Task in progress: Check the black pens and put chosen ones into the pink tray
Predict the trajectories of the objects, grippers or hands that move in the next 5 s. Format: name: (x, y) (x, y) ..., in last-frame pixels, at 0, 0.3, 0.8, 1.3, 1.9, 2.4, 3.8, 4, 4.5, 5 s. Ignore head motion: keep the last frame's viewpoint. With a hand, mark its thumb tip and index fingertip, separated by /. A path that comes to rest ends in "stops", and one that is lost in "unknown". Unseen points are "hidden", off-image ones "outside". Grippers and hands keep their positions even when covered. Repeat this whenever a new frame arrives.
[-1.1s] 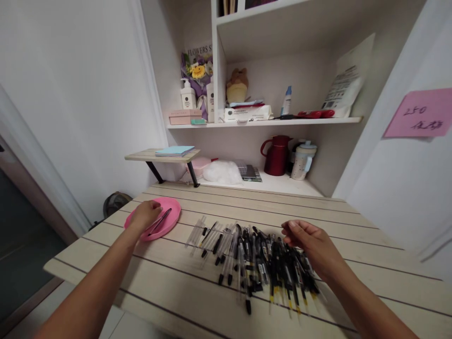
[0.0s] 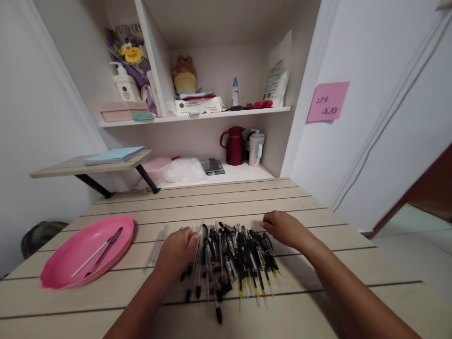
clear pen barrel: hidden hidden (157, 246) (157, 246) (154, 247) (156, 234) (176, 238) (177, 236) (183, 235) (182, 235)
left hand: (196, 235)/(193, 247) (201, 244)/(194, 256) (199, 250)/(196, 258) (157, 231)/(156, 236) (152, 249)/(155, 249) (160, 226)/(162, 223) (183, 227)/(184, 225) (184, 226)/(188, 224) (188, 228)/(195, 227) (188, 228)/(194, 226)
right hand: (263, 224)/(267, 232) (259, 226)/(264, 234) (261, 222)/(264, 229) (262, 223)/(266, 232) (260, 226)/(265, 235) (260, 226)/(264, 234) (222, 220)/(222, 222) (219, 218)/(218, 219) (244, 221)/(244, 224) (275, 251)/(274, 248)

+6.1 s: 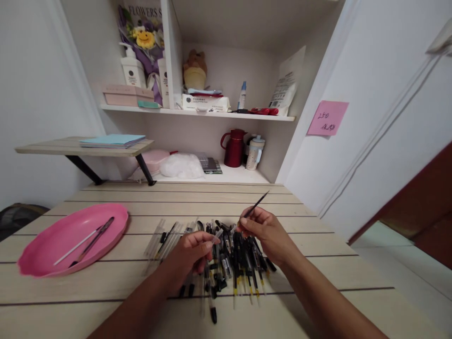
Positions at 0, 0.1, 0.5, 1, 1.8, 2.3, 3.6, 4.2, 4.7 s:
black ink refill: (251, 209) (246, 209) (242, 213) (220, 227) (205, 225) (214, 230) hidden hidden hidden
black pen grip: hidden hidden hidden hidden hidden (262, 240) (221, 232) (219, 234) (216, 235)
left hand: (213, 244)/(217, 243) (213, 244)/(218, 244) (213, 245)/(219, 246) (212, 242)/(217, 243) (210, 240)/(206, 235) (214, 243)/(212, 243) (215, 246)/(217, 247) (214, 245)/(216, 236) (213, 245)/(215, 232)
right hand: (244, 220)/(245, 220) (238, 218)/(239, 218) (234, 219)/(235, 219) (233, 220)/(231, 219) (274, 259)/(275, 262) (262, 247)/(255, 239) (223, 230)/(220, 226) (217, 236)/(223, 245) (214, 240)/(219, 249)

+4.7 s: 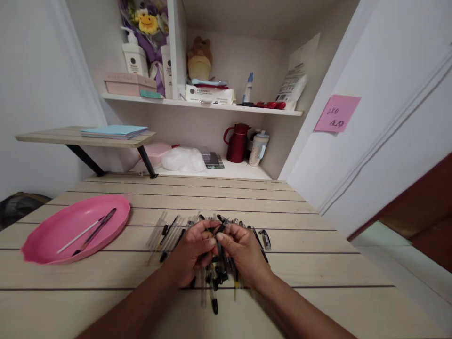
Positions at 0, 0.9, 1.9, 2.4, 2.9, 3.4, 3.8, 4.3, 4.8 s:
clear pen barrel: (210, 241) (199, 238) (200, 239) (207, 239) (208, 240) (209, 242) (209, 243) (212, 245) (215, 241)
black pen grip: (220, 229) (207, 220) (208, 220) (215, 228) (217, 232) (219, 235) (220, 236) (222, 236) (223, 231)
silver pen tip cone: hidden hidden hidden (253, 216) (234, 222) (229, 227) (229, 228) (228, 229) hidden
left hand: (216, 239)/(218, 226) (207, 225)/(211, 227) (207, 226)/(212, 227) (213, 232)/(217, 234) (217, 237)/(221, 239) (218, 239)/(222, 242) (219, 240)/(222, 242) (223, 242)/(224, 240) (224, 239)/(225, 240)
right hand: (217, 234)/(222, 243) (264, 228)/(267, 232) (264, 226)/(261, 229) (253, 218)/(252, 221) (235, 223)/(233, 222) (232, 230)/(228, 227) (229, 232)/(227, 228) (227, 230)/(232, 233) (227, 225)/(225, 225)

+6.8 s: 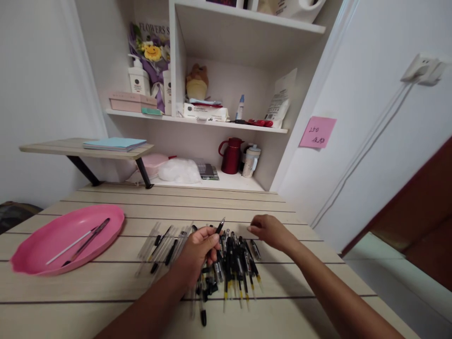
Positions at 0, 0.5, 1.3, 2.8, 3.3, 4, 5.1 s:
clear pen barrel: (212, 242) (213, 245) (216, 248) (206, 232) (201, 229) (202, 230) (209, 234)
clear and black pen cap: (255, 249) (254, 237) (231, 226) (193, 212) (187, 210) (189, 210) (193, 215)
left hand: (219, 236)/(220, 235) (219, 239)/(221, 237) (222, 247)/(227, 244) (209, 230)/(203, 223) (203, 226)/(198, 220) (204, 227)/(199, 221) (211, 230)/(205, 224)
right hand: (248, 228)/(251, 232) (256, 243)/(255, 242) (231, 221)/(231, 220) (238, 287)/(236, 293) (220, 295)/(218, 299) (224, 291)/(222, 298) (236, 239)/(235, 236)

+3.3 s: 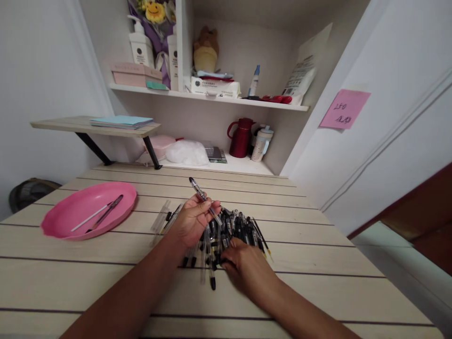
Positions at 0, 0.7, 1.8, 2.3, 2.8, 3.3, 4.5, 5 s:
clear pen barrel: (210, 206) (211, 208) (218, 211) (224, 210) stops
clear and black pen cap: (196, 187) (199, 188) (202, 193) (203, 200) stops
left hand: (212, 204)/(207, 198) (213, 205)/(208, 199) (220, 208)/(214, 202) (225, 208)/(217, 204) (226, 209)/(217, 205) (226, 208)/(218, 206) (226, 210)/(217, 205) (228, 212)/(221, 207)
right hand: (227, 265)/(225, 268) (232, 262)/(229, 268) (245, 218)/(244, 215) (252, 214)/(246, 208) (250, 216)/(249, 213) (251, 217)/(249, 211) (249, 222)/(246, 222) (249, 225)/(243, 227)

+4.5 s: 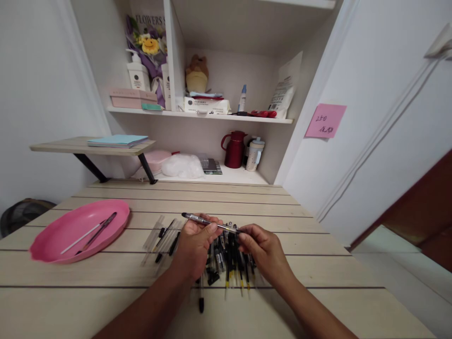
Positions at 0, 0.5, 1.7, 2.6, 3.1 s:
clear pen barrel: (214, 224) (214, 225) hidden (86, 234) (86, 234)
clear and black pen cap: (194, 218) (195, 217) hidden (95, 222) (95, 222)
black ink refill: (254, 249) (254, 249) (254, 249) (255, 242) (264, 231)
left hand: (216, 225)/(208, 219) (218, 226)/(212, 221) (124, 212)/(121, 206) (154, 233)/(154, 232) unknown
right hand: (240, 236)/(238, 236) (240, 239)/(234, 241) (261, 242)/(264, 252) (264, 251)/(266, 260) (269, 242)/(270, 246)

